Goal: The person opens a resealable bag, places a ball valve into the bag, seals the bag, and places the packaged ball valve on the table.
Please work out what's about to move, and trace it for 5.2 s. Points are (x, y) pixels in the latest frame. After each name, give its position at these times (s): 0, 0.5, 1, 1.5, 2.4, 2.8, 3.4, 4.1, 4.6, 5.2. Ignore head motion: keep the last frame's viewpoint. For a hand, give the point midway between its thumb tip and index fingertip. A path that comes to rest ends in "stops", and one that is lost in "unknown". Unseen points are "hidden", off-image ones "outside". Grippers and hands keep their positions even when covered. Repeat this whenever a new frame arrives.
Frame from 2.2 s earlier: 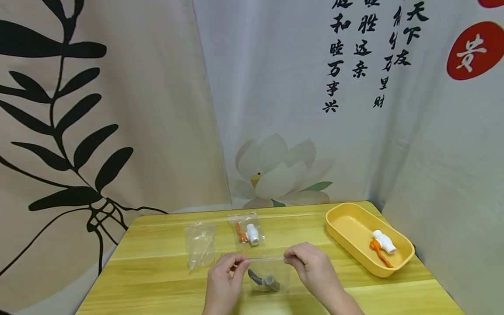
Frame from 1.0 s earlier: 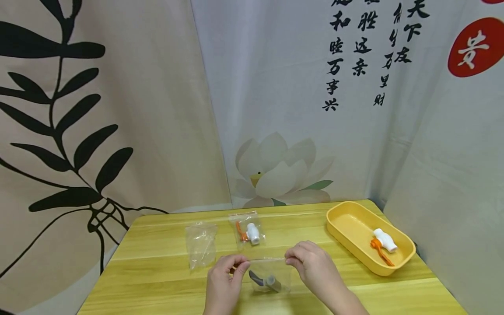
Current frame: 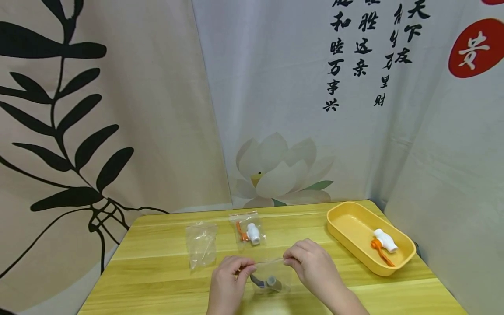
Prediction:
left hand: (251, 265) (251, 264) (253, 265) (254, 263) (254, 263) (257, 264) (257, 266) (261, 268) stops
right hand: (279, 261) (280, 262) (278, 264) (279, 263) (277, 265) (278, 265) (271, 270) (273, 267) (269, 268) (267, 268)

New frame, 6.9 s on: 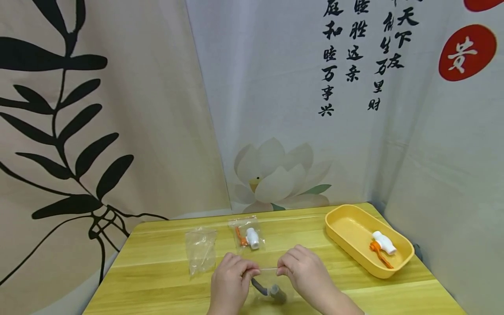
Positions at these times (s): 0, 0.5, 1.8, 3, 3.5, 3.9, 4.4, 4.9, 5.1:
clear bag containing metal ball valve: (270, 287) (270, 286) (272, 289) (275, 288) (275, 286) (270, 282) (267, 280) (270, 274) (272, 273)
left hand: (254, 269) (254, 269) (260, 274) (269, 289) (269, 290) (269, 287) (267, 288) (262, 287) (261, 287)
right hand: (272, 270) (273, 268) (267, 272) (276, 271) (275, 271) (266, 267) (267, 262) (282, 259) (288, 259)

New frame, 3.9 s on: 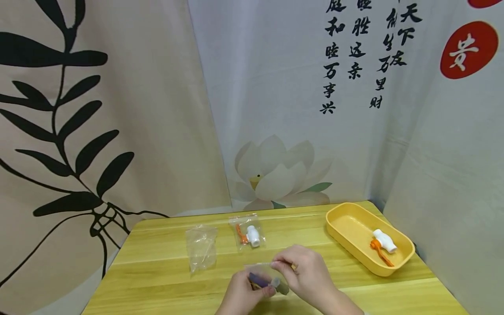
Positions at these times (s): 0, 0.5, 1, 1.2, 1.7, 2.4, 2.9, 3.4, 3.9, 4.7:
clear bag containing metal ball valve: (271, 280) (268, 278) (271, 272) (273, 271) (276, 267) (273, 242) (279, 230) stops
left hand: (270, 285) (268, 286) (263, 285) (262, 285) (261, 283) (267, 255) (277, 236) (278, 237) (273, 239) (269, 240)
right hand: (267, 265) (268, 260) (283, 257) (289, 257) (298, 256) (296, 264) (296, 274) (294, 274) (292, 276) (291, 277)

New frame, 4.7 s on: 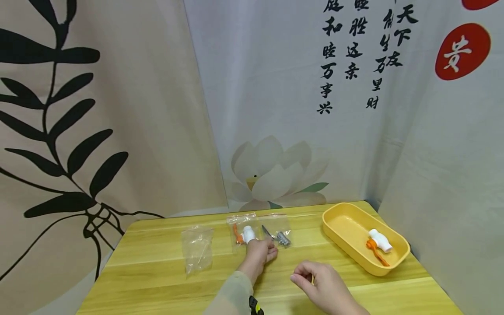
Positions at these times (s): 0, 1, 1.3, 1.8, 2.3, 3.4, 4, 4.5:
empty clear resealable bag: (198, 249) (198, 249) (198, 249) (198, 249) (202, 247) (189, 274) (219, 281) (254, 286)
left hand: (266, 241) (227, 267) (217, 262) (192, 242) (206, 224) (195, 250) (217, 248) (248, 263)
right hand: (288, 277) (304, 279) (306, 279) (304, 282) (300, 287) (297, 294) (286, 287) (261, 267)

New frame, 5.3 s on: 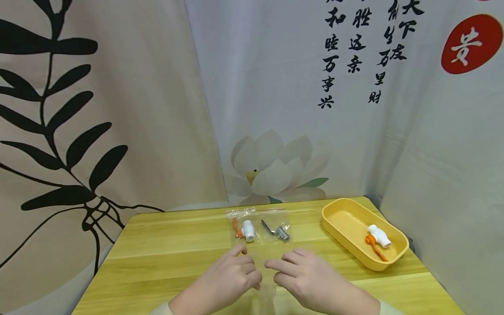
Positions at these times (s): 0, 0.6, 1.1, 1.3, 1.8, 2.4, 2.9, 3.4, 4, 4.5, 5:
empty clear resealable bag: (265, 287) (270, 292) (271, 292) (271, 291) (269, 288) (264, 284) (266, 284) (261, 277) (255, 276) stops
left hand: (256, 286) (254, 309) (251, 311) (253, 310) (254, 304) (249, 293) (251, 292) (248, 284) (248, 287) stops
right hand: (271, 280) (281, 296) (283, 301) (283, 298) (280, 294) (278, 289) (280, 289) (287, 281) (327, 237) (367, 236) (366, 243)

